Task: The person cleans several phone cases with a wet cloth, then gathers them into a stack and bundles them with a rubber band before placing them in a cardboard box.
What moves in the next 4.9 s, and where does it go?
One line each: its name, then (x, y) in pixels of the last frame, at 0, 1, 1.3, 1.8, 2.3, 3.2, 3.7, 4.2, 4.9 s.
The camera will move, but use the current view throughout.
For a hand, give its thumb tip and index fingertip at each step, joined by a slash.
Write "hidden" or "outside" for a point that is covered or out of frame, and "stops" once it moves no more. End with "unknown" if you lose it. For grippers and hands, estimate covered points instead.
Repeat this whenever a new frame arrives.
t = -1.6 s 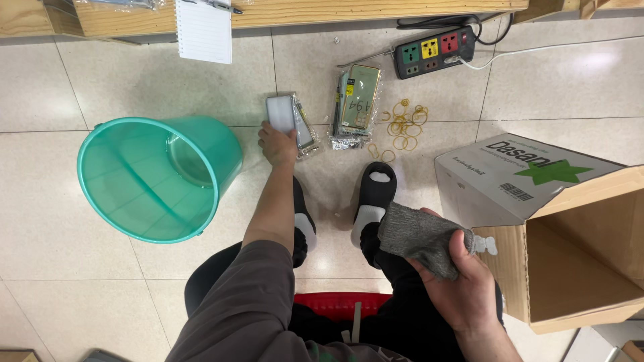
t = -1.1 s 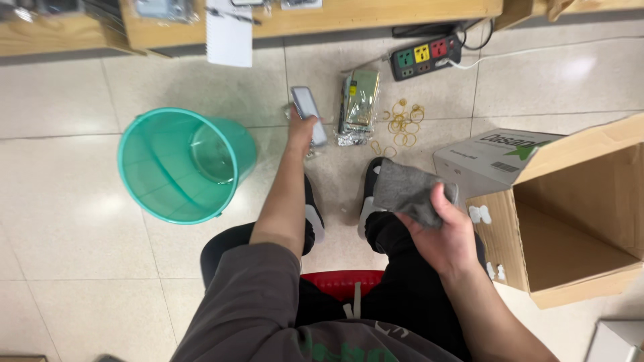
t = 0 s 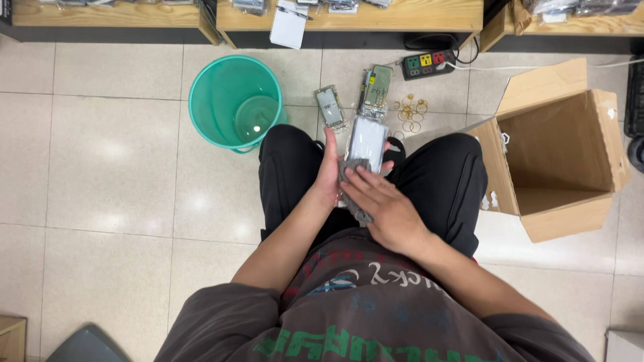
grey cleaning cloth: (354, 186) (361, 140) (347, 151) (352, 147) (346, 171) (343, 164) (345, 154) (343, 164) (351, 163)
blue phone case in plastic sleeve: (365, 149) (369, 157) (354, 139) (362, 136) (347, 133) (342, 131) (354, 128) (338, 124) (330, 110)
left hand: (327, 133)/(386, 144) (338, 128)/(379, 129) (313, 127)/(369, 119) (325, 122)/(375, 122) (302, 122)/(352, 111) (304, 119)/(344, 110) (336, 121)/(356, 124) (321, 116)/(344, 110) (325, 116)/(353, 110)
right hand: (367, 217)/(343, 190) (354, 159)/(360, 127) (338, 179)/(337, 152) (343, 179)/(344, 143) (337, 200)/(337, 167) (333, 190)/(333, 158) (333, 181)/(338, 145) (333, 191)/(337, 156) (339, 188)/(349, 151)

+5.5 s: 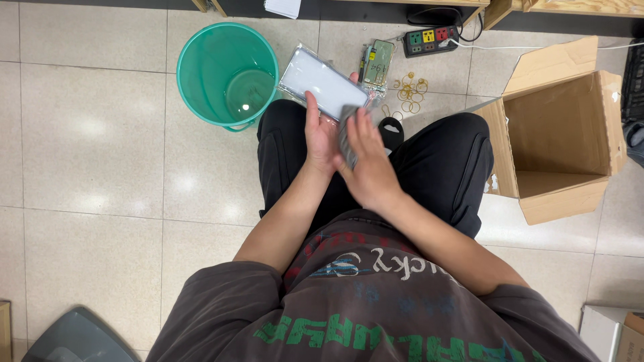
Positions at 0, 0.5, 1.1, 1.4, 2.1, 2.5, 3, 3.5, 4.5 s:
grey cleaning cloth: (348, 136) (367, 107) (370, 123) (373, 120) (391, 118) (375, 174) (470, 81) (451, 80) (353, 156)
blue phone case in plastic sleeve: (322, 84) (328, 86) (340, 92) (345, 90) (370, 105) (359, 111) (378, 121) (387, 121) (369, 115)
left hand: (311, 90)/(350, 79) (318, 93)/(356, 81) (332, 98)/(371, 94) (337, 97)/(374, 92) (363, 107)/(397, 115) (357, 104)/(365, 104) (373, 121)/(385, 117) (368, 131)/(399, 126) (324, 111)/(372, 113)
right hand: (335, 163)/(351, 123) (350, 129)/(376, 93) (353, 148)/(377, 112) (356, 140)/(384, 108) (374, 141)/(399, 102) (368, 201)/(363, 166) (506, 83)/(478, 70) (449, 103)/(454, 65) (339, 189)/(344, 149)

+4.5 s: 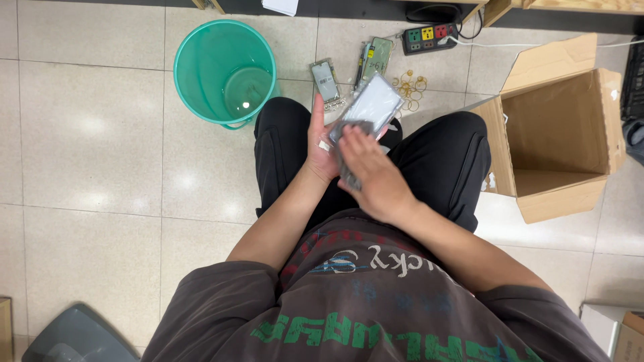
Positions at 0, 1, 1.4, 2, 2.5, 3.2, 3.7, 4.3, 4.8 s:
grey cleaning cloth: (349, 153) (392, 98) (347, 131) (329, 157) (357, 108) (375, 193) (444, 99) (373, 123) (405, 108)
blue phone case in plastic sleeve: (366, 113) (369, 116) (373, 104) (361, 107) (368, 108) (359, 104) (384, 121) (377, 132) (371, 142)
left hand: (321, 108)/(369, 110) (355, 110)/(370, 84) (323, 95)/(365, 86) (314, 92)/(367, 82) (316, 98)/(373, 93) (307, 87)/(374, 91) (365, 135)/(380, 104) (360, 115)/(388, 122) (372, 105)/(384, 118)
right hand: (336, 186)/(340, 146) (379, 119)/(390, 78) (338, 161)/(342, 116) (316, 194)/(317, 149) (344, 127)/(352, 87) (385, 193)/(371, 170) (467, 113)/(454, 102) (357, 150)/(372, 111) (401, 109)/(399, 105)

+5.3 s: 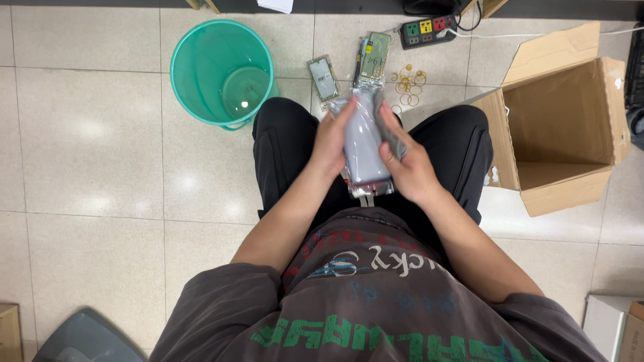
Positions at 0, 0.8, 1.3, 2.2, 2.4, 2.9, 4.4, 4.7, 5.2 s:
grey cleaning cloth: (388, 125) (368, 137) (358, 167) (359, 115) (332, 147) (348, 131) (388, 78) (368, 145) (383, 85)
blue phone case in plastic sleeve: (363, 139) (342, 128) (338, 117) (351, 88) (329, 85) (327, 80) (372, 111) (365, 102) (369, 112)
left hand: (358, 101)/(361, 109) (334, 93)/(335, 100) (331, 97)/(327, 102) (335, 95)/(365, 91) (303, 88)/(344, 79) (304, 91)/(336, 75) (364, 116)/(377, 108) (352, 109)/(363, 95) (353, 107)/(379, 103)
right hand: (381, 147)/(382, 114) (361, 160)/(357, 124) (355, 199)/(351, 159) (346, 143)/(360, 104) (319, 182)/(324, 139) (332, 162)/(346, 120) (382, 98)/(392, 54) (355, 177)/(363, 138) (367, 108)/(387, 67)

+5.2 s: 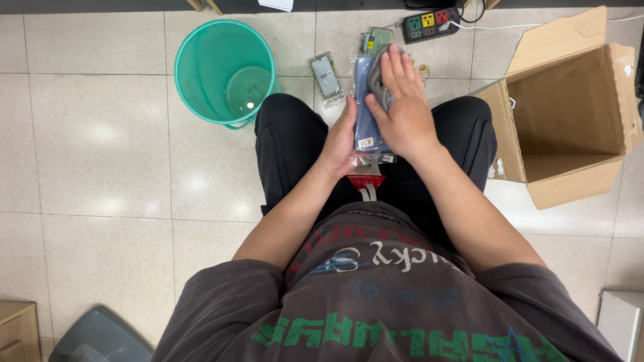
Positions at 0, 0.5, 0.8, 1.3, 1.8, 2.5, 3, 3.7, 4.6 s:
grey cleaning cloth: (382, 78) (357, 149) (372, 76) (357, 145) (364, 81) (358, 102) (352, 140) (350, 123) (398, 78)
blue phone case in plastic sleeve: (369, 106) (366, 98) (369, 114) (371, 100) (372, 117) (369, 97) (350, 93) (363, 98) (379, 117)
left hand: (353, 102)/(379, 97) (333, 90)/(366, 76) (349, 99)/(376, 94) (329, 95)/(366, 84) (346, 101)/(376, 89) (337, 95)/(367, 79) (310, 94)/(341, 67) (334, 96)/(374, 90) (366, 113)/(379, 87)
right hand: (368, 102)/(386, 60) (346, 177)/(354, 134) (360, 91)/(378, 53) (349, 169)/(354, 130) (350, 90)/(360, 59) (348, 121)/(357, 79) (344, 166)/(346, 127) (334, 157)/(342, 116) (389, 93)/(401, 59)

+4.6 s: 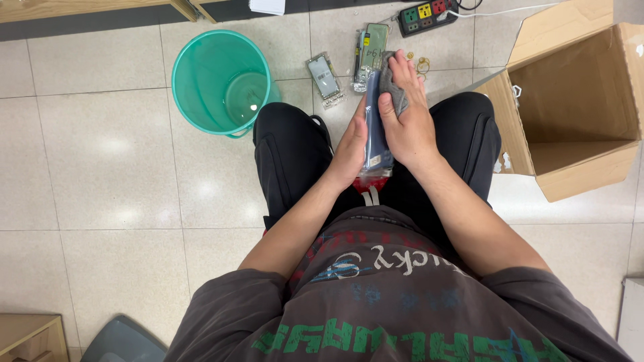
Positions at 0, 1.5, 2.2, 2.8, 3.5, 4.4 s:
grey cleaning cloth: (392, 83) (393, 143) (374, 140) (395, 108) (424, 58) (336, 155)
blue phone case in plastic sleeve: (376, 123) (373, 53) stops
green gold-edged phone case in plastic sleeve: (324, 77) (324, 77) (334, 54) (344, 64) (367, 130) (356, 127)
left hand: (361, 121)/(375, 92) (344, 55)/(338, 69) (345, 55)/(331, 60) (350, 57)/(343, 67) (351, 119)/(381, 110) (323, 105)/(380, 121)
right hand: (384, 99)/(394, 63) (410, 134)/(399, 154) (393, 131)/(377, 144) (411, 95)/(394, 110) (437, 51)/(413, 55) (326, 196)/(320, 156)

